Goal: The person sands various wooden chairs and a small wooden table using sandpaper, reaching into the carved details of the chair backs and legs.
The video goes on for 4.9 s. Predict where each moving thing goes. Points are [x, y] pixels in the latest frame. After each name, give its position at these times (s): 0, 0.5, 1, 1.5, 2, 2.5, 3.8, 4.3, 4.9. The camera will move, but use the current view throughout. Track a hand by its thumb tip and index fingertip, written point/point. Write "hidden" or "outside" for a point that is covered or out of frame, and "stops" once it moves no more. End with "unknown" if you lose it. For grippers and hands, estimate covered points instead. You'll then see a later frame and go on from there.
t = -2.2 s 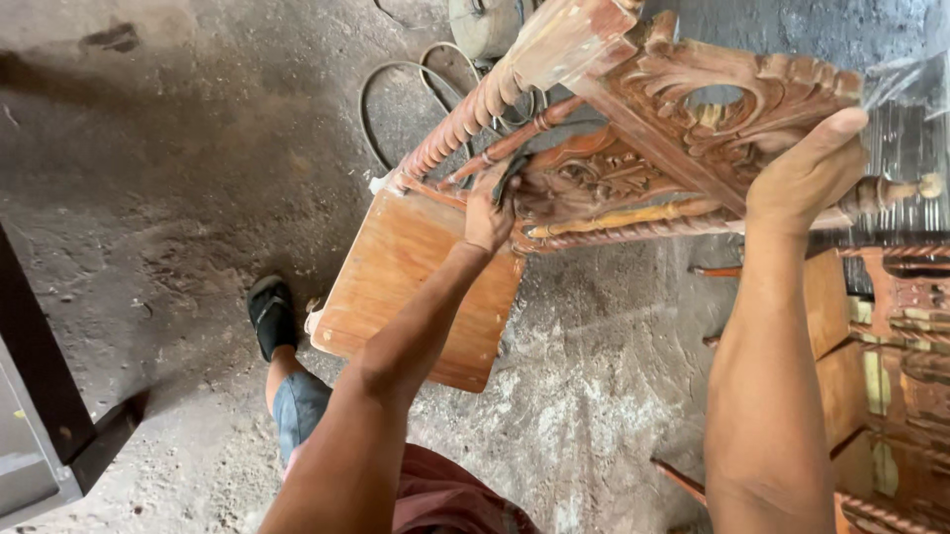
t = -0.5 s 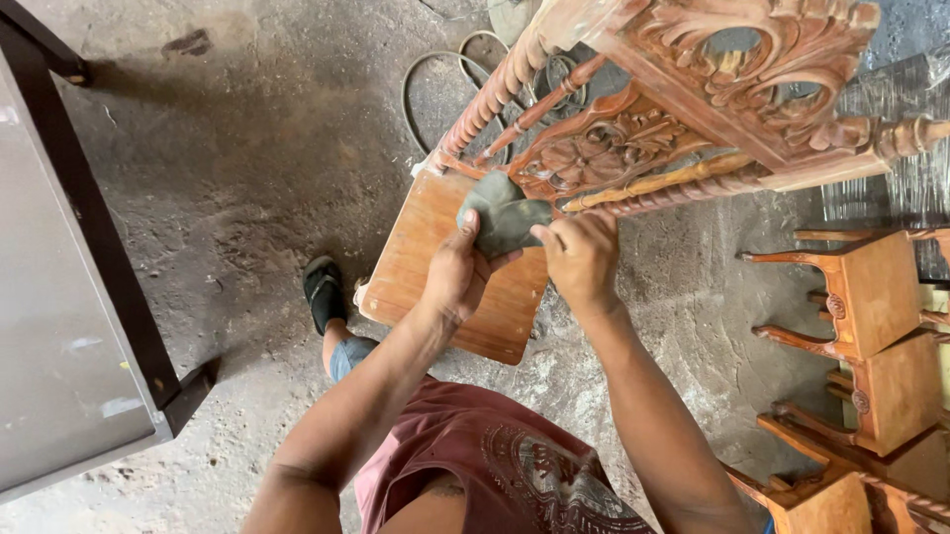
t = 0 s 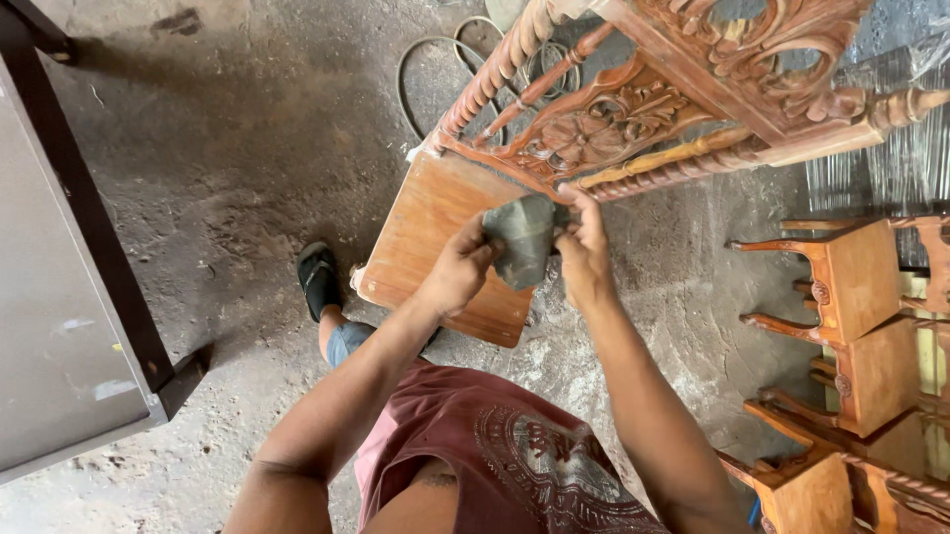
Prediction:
carved wooden chair: [482, 190] [482, 190] [482, 190] [482, 190] [482, 190] [488, 185] [502, 189] [488, 197] [498, 214]
folded sandpaper: [521, 237] [540, 238] [525, 224] [536, 218] [528, 233] [563, 121] [605, 78] [512, 113] [476, 256]
left hand: [504, 242]/[515, 222] [491, 249]/[488, 251] [496, 226]/[519, 213] [506, 236]/[504, 225] [530, 230]/[557, 228] [567, 125]/[567, 95] [602, 86]/[605, 80] [519, 126]/[504, 106] [474, 258]/[469, 254]
right hand: [553, 233]/[563, 196] [575, 230]/[587, 223] [534, 226]/[559, 203] [567, 199]/[578, 204] [548, 209]/[562, 211] [914, 2]/[865, 43] outside/[823, 13] outside/[874, 13] [658, 223]/[694, 191]

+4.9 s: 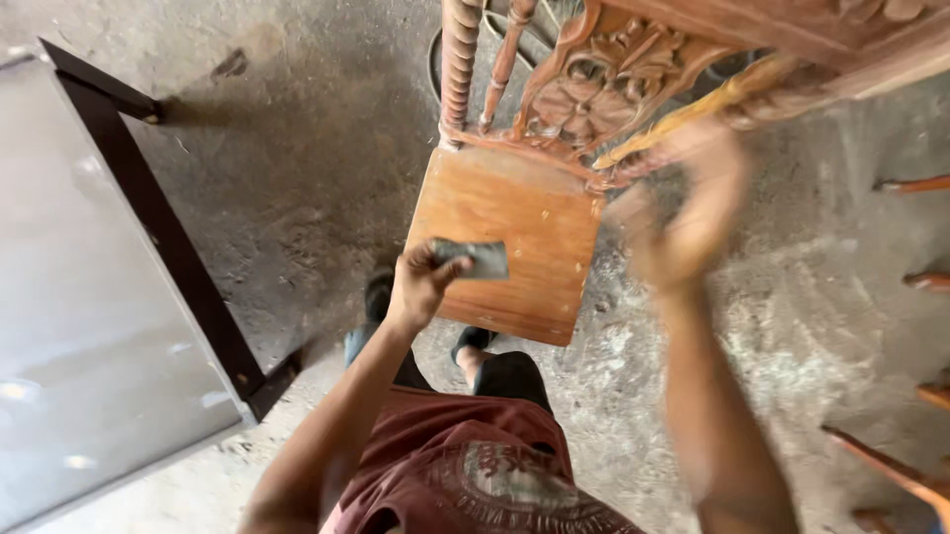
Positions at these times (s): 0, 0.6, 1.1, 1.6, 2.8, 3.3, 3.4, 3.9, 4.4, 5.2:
carved wooden chair: [515, 185] [515, 185] [515, 185] [484, 246] [469, 248] [460, 253] [458, 249] [456, 254] [452, 259] [460, 244]
folded sandpaper: [472, 260] [420, 413] [453, 356] [443, 313] [401, 240] [397, 226] [395, 239] [477, 219] [544, 261] [564, 207]
left hand: [469, 263]/[465, 259] [368, 460]/[376, 438] [373, 420]/[385, 403] [400, 279]/[384, 253] [392, 271]/[401, 256] [388, 268]/[401, 255] [390, 268]/[399, 252] [391, 270]/[400, 253] [417, 175]/[378, 134] [431, 122]/[412, 112]
right hand: [629, 206]/[681, 153] [410, 406]/[417, 401] [423, 405]/[431, 394] [443, 317]/[449, 306] [398, 246]/[400, 235] [392, 227]/[401, 222] [392, 243]/[395, 231] [462, 228]/[461, 223] [539, 262]/[552, 247] [538, 201]/[554, 191]

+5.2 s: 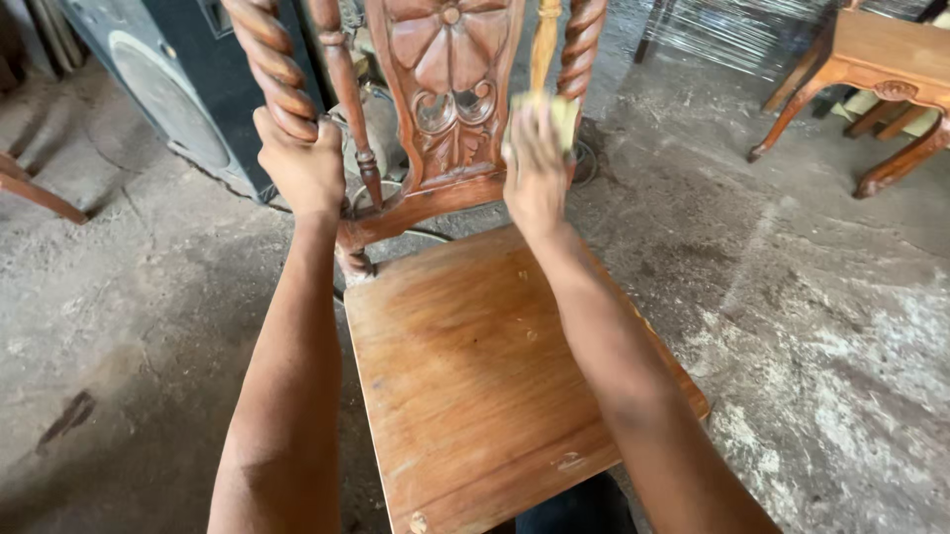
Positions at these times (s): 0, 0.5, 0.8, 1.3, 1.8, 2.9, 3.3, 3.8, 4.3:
carved wooden chair: [463, 274] [465, 260] [474, 260] [479, 265] [468, 263] [439, 284] stops
folded sandpaper: [545, 122] [585, 51] [571, 160] [583, 167] [480, 183] [433, 204] [424, 214] [382, 218] [385, 219]
left hand: [322, 113]/[293, 115] [319, 110]/[291, 110] [323, 106]/[296, 107] [320, 112]/[290, 111] [319, 114]/[290, 113] [311, 139]/[283, 113] [314, 137]/[291, 116] stops
right hand: [513, 147]/[519, 110] [564, 80]/[573, 42] [555, 167]/[571, 148] [553, 170]/[565, 168] [456, 205]/[466, 179] [446, 229]/[404, 231] [427, 239]/[394, 236] [400, 260]/[368, 257] [400, 259]/[361, 248]

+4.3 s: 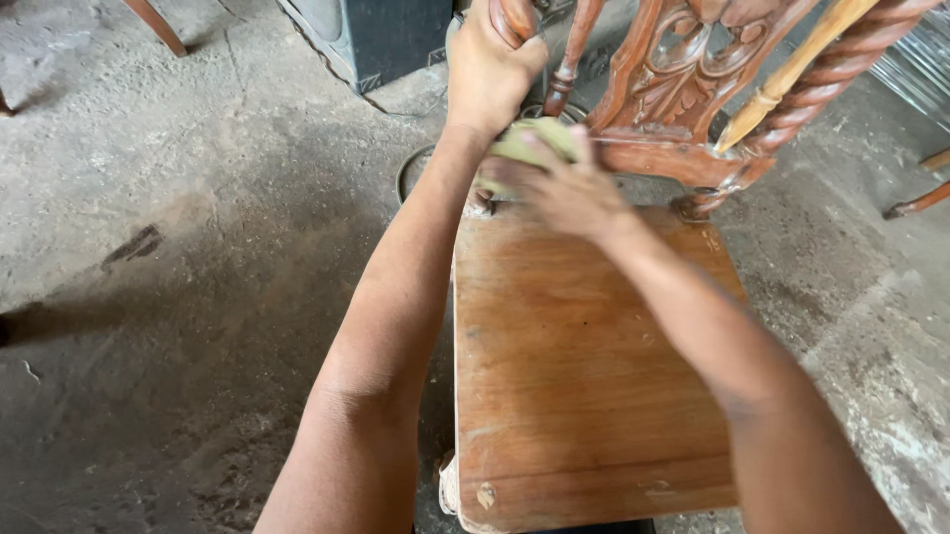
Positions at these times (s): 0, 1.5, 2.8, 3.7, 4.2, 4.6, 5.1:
carved wooden chair: [583, 245] [561, 241] [605, 206] [608, 206] [608, 201] [610, 197] [612, 193]
folded sandpaper: [530, 151] [642, 243] [746, 126] [716, 132] [767, 123] [766, 122] [741, 130]
left hand: [533, 36]/[513, 16] [503, 37]/outside [719, 130]/[775, 118] [690, 148]/[727, 122] [743, 142]/[789, 119] [745, 153]/[796, 121] [718, 155]/[775, 123]
right hand: [529, 199]/[495, 175] [646, 247]/[649, 258] [746, 323]/[788, 301] [747, 325]/[791, 305] stops

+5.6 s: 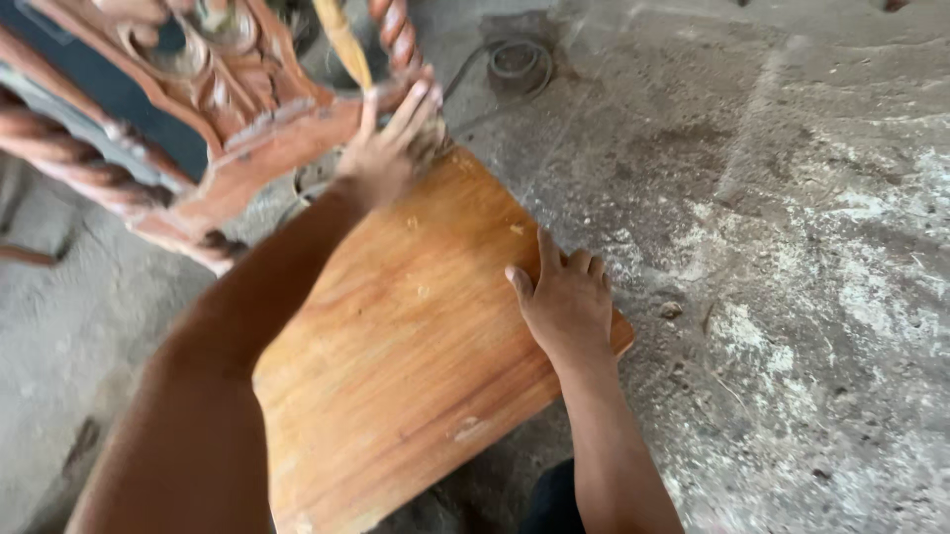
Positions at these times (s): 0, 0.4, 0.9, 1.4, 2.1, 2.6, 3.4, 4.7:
carved wooden chair: [361, 231] [348, 238] [374, 322] [374, 322] [374, 322] [380, 310] [382, 301] [371, 305]
folded sandpaper: [426, 138] [419, 150] [445, 411] [431, 473] [472, 448] [476, 215] [539, 401] [449, 530]
left hand: [427, 159]/[442, 119] [434, 183]/[442, 142] [426, 379]/[429, 385] [420, 478]/[423, 457] [446, 474]/[464, 450] [397, 335]/[357, 298] [381, 327]/[343, 298] [366, 327]/[347, 300]
right hand: [509, 271]/[549, 229] [511, 278]/[549, 233] [467, 417]/[467, 396] outside/[411, 487] [510, 464]/[441, 405] [484, 225]/[463, 199] [530, 411]/[540, 364] [454, 530]/[446, 487]

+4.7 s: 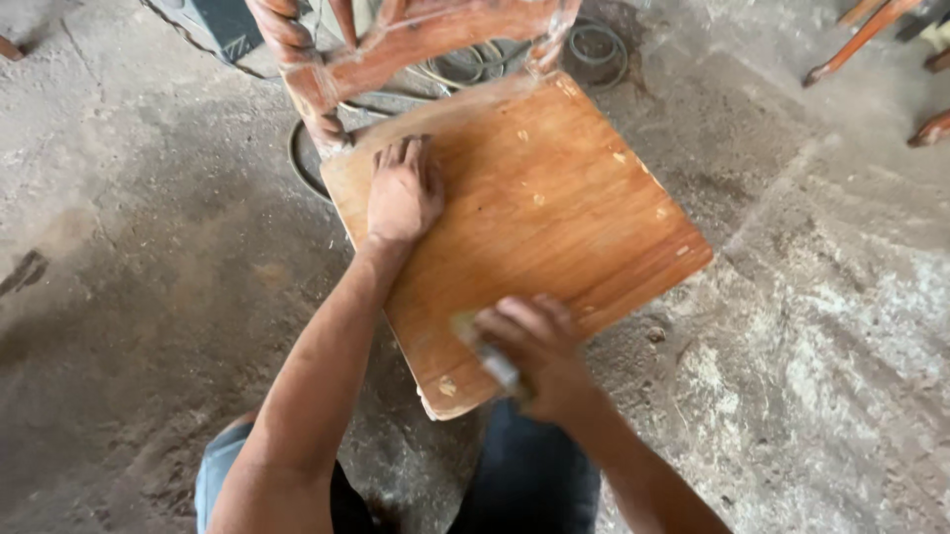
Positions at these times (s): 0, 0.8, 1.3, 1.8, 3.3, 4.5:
carved wooden chair: [457, 145] [444, 142] [444, 142] [436, 123] hidden [494, 108]
folded sandpaper: [490, 353] [467, 335] [466, 328] [465, 321] [713, 243] [598, 203]
left hand: [436, 170]/[425, 139] [457, 461]/[462, 426] [285, 147]/[228, 92] outside unknown
right hand: [495, 354]/[499, 316] [462, 346]/[456, 308] [459, 331]/[460, 302] [455, 332]/[462, 304] [696, 241]/[721, 238] [594, 198]/[608, 179]

